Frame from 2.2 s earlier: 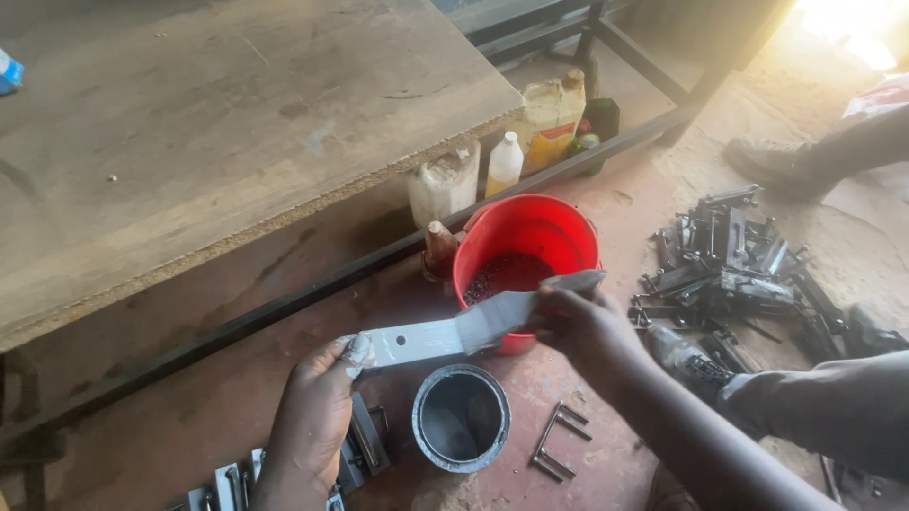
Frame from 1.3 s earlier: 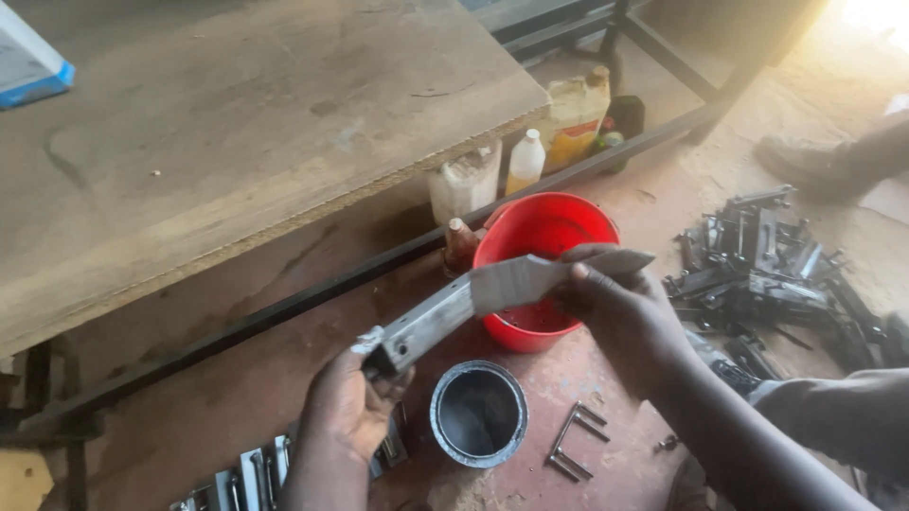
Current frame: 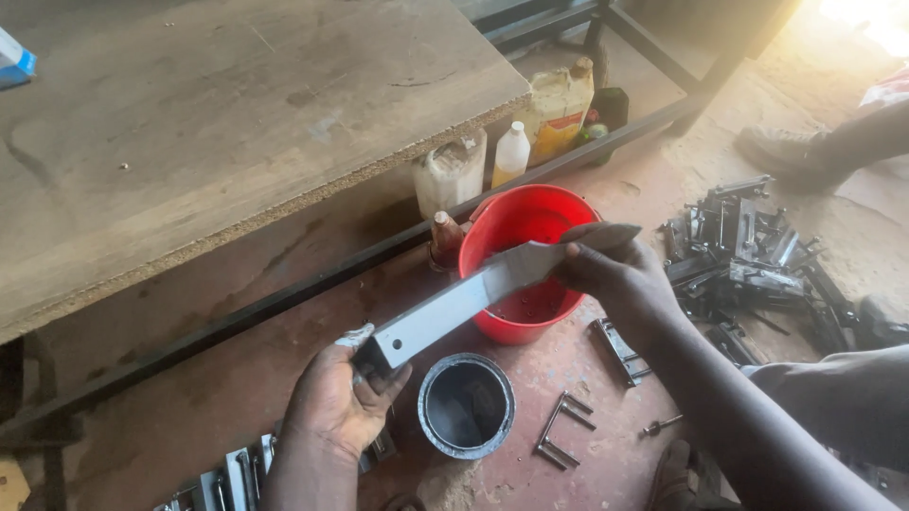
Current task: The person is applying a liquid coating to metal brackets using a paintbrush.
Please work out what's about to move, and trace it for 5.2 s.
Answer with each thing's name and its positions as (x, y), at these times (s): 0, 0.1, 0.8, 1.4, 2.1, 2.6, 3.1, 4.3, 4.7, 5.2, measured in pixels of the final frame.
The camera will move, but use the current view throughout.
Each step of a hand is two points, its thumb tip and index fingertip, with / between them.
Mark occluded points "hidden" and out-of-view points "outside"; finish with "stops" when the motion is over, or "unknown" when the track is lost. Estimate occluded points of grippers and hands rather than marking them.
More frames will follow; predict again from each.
grey paintbrush: (548, 257) (558, 249) (552, 258) (522, 274) (512, 302) (534, 309) (544, 283) (496, 333) (483, 351) (542, 292)
metal angle bracket with holes: (432, 321) (425, 318) (422, 321) (428, 328) (471, 358) (483, 355) (446, 325) (466, 309) (458, 318) (456, 309)
left hand: (365, 336)/(375, 327) (359, 335)/(374, 326) (355, 336)/(370, 325) (372, 336)/(381, 320) (437, 351)/(449, 361) (454, 348)/(456, 355) (398, 323)/(407, 331) (480, 318)/(471, 345) (456, 319)/(464, 359) (403, 334)/(429, 355)
right hand: (568, 250)/(560, 244) (572, 244)/(565, 239) (579, 241)/(572, 235) (535, 274)/(526, 262) (514, 319)/(507, 312) (515, 280)/(514, 297) (561, 245)/(558, 272) (489, 342)/(503, 341) (469, 354)/(481, 357) (533, 253)/(526, 285)

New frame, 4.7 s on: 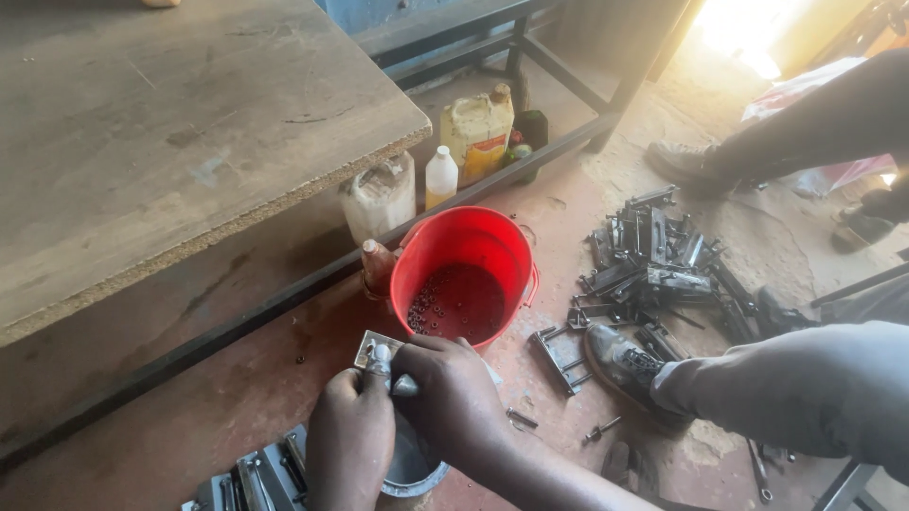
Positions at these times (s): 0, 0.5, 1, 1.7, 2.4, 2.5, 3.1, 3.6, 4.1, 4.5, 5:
grey paintbrush: (406, 385) (458, 320) (416, 306) (479, 270) (500, 241) (468, 268) (501, 242) (504, 258) (497, 247) (510, 251) (483, 287)
metal angle bracket with holes: (381, 352) (377, 343) (396, 348) (400, 328) (374, 316) (380, 322) (373, 316) (378, 321) (375, 325) (388, 324) (415, 320)
left hand: (377, 354)/(390, 394) (321, 376)/(352, 395) (359, 364)/(375, 370) (359, 371)/(356, 383) (337, 373)/(330, 382) (342, 373)/(333, 384) (330, 377)/(316, 383) (332, 376)/(322, 383) (336, 371)/(337, 381) (343, 364)/(358, 379) (363, 360)/(382, 374)
right hand: (393, 389)/(404, 391) (444, 283)/(444, 314) (453, 288)/(432, 281) (488, 255)/(472, 267) (518, 235)/(504, 245) (506, 240)/(487, 254) (523, 241)/(509, 235) (518, 255)/(507, 248) (514, 239)/(500, 248) (518, 248)/(505, 251) (501, 246)/(504, 283)

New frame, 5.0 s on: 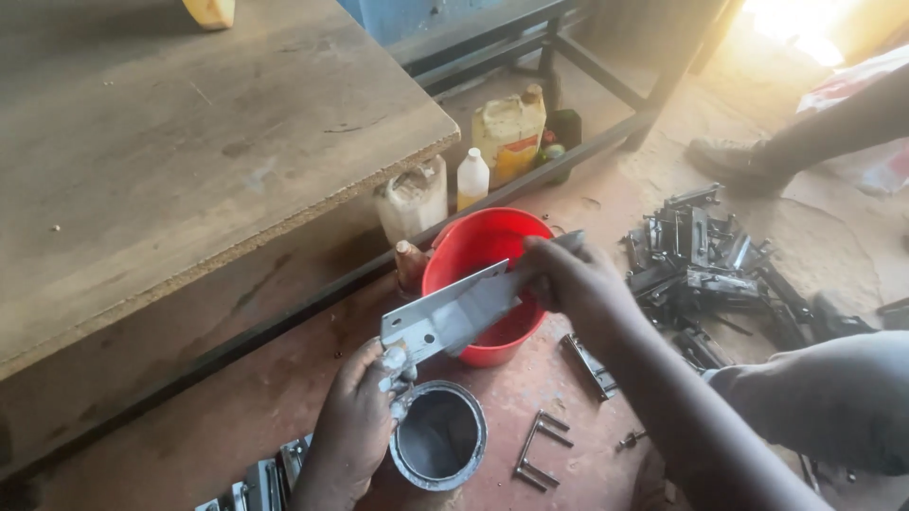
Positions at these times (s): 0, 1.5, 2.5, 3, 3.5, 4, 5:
grey paintbrush: (508, 285) (550, 258) (491, 279) (456, 281) (490, 260) (461, 291) (474, 283)
metal angle bracket with holes: (443, 317) (421, 304) (420, 302) (434, 318) (431, 321) (470, 334) (424, 302)
left hand: (393, 353)/(412, 367) (370, 339)/(392, 337) (373, 347)/(393, 339) (381, 348)/(391, 364) (391, 353)/(389, 369) (423, 368)/(421, 382) (379, 350)/(392, 360)
right hand: (527, 245)/(530, 282) (572, 218)/(567, 261) (521, 240)/(501, 274) (501, 242)/(494, 278) (532, 226)/(520, 251) (494, 247)/(484, 286) (517, 238)/(518, 278)

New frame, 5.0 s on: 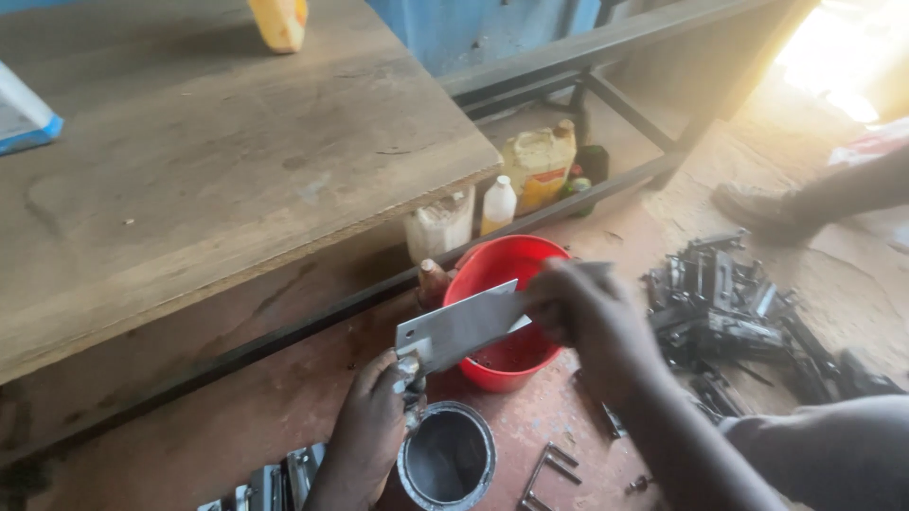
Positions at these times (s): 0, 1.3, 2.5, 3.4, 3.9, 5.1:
grey paintbrush: (511, 307) (520, 308) (475, 386) (488, 412) (516, 331) (534, 305)
metal angle bracket with holes: (454, 321) (473, 344) (451, 352) (463, 398) (441, 385) (430, 340)
left hand: (407, 364)/(419, 375) (429, 379)/(431, 389) (438, 375)/(461, 392) (449, 406)/(463, 415) (397, 384)/(412, 380) (384, 373)/(370, 372)
right hand: (557, 267)/(555, 306) (547, 273)/(535, 305) (452, 392)/(456, 388) (477, 394)/(492, 400) (524, 300)/(525, 351) (553, 292)/(537, 301)

